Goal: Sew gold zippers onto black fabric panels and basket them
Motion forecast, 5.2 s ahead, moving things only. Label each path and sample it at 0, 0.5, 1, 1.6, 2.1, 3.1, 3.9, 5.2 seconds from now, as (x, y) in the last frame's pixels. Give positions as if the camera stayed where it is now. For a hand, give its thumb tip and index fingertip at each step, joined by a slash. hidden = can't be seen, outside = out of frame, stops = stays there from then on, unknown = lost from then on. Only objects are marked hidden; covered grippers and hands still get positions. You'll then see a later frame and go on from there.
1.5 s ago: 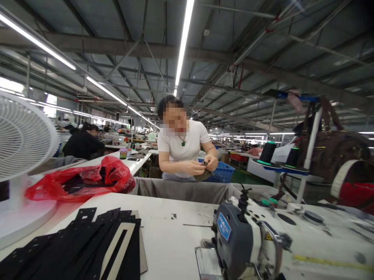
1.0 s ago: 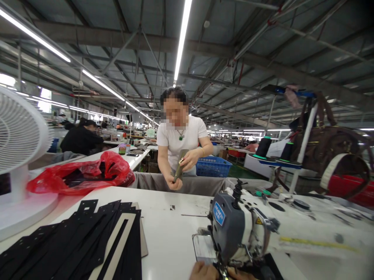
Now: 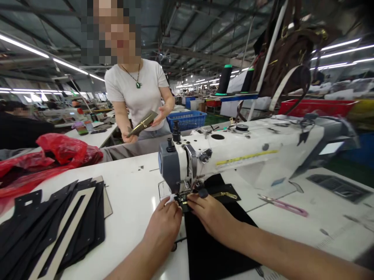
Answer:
black fabric panel with gold zipper: (215, 229) (220, 235) (223, 213) (226, 220) (219, 222) (219, 222) (220, 215) (207, 244)
left hand: (178, 213)/(183, 211) (174, 203)/(180, 206) (179, 213)/(185, 208) (186, 213)/(186, 208) (183, 211)/(187, 208) (180, 206)/(183, 207) (178, 205)/(182, 207) (173, 246)/(186, 233)
right hand: (196, 210)/(186, 205) (188, 219)/(184, 207) (193, 211)/(185, 203) (193, 212)/(184, 204) (193, 211)/(184, 204) (191, 209)/(183, 204) (192, 203)/(184, 205) outside/(204, 270)

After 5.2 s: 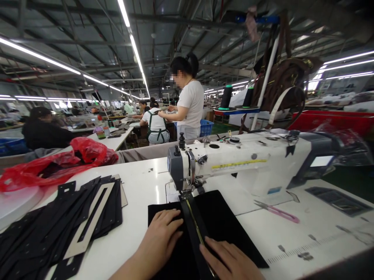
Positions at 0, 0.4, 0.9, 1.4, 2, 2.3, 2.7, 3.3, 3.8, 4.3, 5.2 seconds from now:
black fabric panel with gold zipper: (203, 232) (211, 223) (203, 224) (211, 229) (215, 229) (217, 228) (212, 225) (213, 225) (211, 225) (212, 225) (214, 214)
left hand: (176, 231)/(186, 222) (192, 233)/(201, 222) (194, 198)/(197, 201) (186, 250)/(190, 262) (182, 234)/(196, 218) (183, 233)/(195, 216) (183, 231)/(188, 212) (182, 231)/(192, 215) (183, 233)/(194, 214) (183, 227)/(193, 212) (191, 240)/(200, 239)
right hand: (215, 268)/(200, 251) (219, 194)/(218, 202) (203, 213)/(196, 209) (214, 185)/(210, 183) (218, 189)/(212, 189) (215, 189)/(217, 194) (200, 206)/(195, 199) (198, 214)/(188, 203) (199, 214)/(188, 204) (201, 219)/(192, 212) (207, 248)/(205, 247)

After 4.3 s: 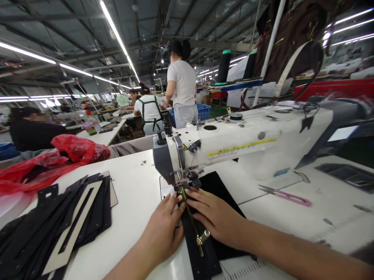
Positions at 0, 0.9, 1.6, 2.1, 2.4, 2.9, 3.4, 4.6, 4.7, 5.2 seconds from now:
black fabric panel with gold zipper: (212, 222) (213, 209) (215, 210) (213, 208) (211, 206) (208, 199) (207, 191) (203, 189) stops
left hand: (178, 225)/(189, 207) (188, 241)/(198, 239) (190, 247)/(196, 239) (190, 237)/(195, 234) (187, 227)/(193, 225) (183, 213)/(188, 212) (180, 200)/(184, 199) (177, 204)/(185, 199) stops
right hand: (197, 217)/(187, 208) (206, 251)/(203, 249) (207, 239)/(195, 230) (204, 233)/(193, 220) (200, 226)/(191, 212) (190, 239)/(186, 203) (186, 221)/(180, 194) (187, 196)/(186, 195) (187, 193)/(186, 195) (188, 186)/(188, 190)

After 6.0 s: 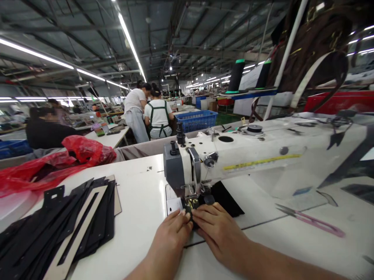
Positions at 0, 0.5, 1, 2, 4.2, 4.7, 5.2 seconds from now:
black fabric panel with gold zipper: (213, 201) (213, 197) (211, 194) (212, 194) (226, 221) (229, 225) (232, 232)
left hand: (189, 227)/(197, 226) (184, 219)/(191, 214) (187, 214)/(190, 213) (187, 210)/(189, 210) (253, 267)/(266, 262) outside/(266, 258) (189, 222)/(191, 216)
right hand: (199, 224)/(188, 221) (195, 215)/(187, 212) (193, 210)/(186, 212) (196, 205)/(189, 209) unknown

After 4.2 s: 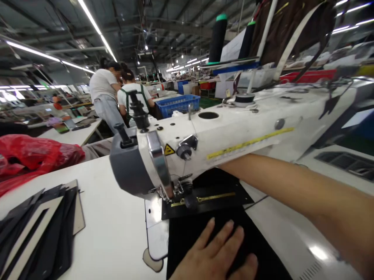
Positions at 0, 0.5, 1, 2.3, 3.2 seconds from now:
black fabric panel with gold zipper: (213, 218) (218, 220) (221, 233) (217, 231) (206, 228)
left hand: (247, 271)/(260, 261) outside/(259, 255) (169, 233)/(173, 223) (170, 214)/(173, 214) (167, 208)/(170, 213)

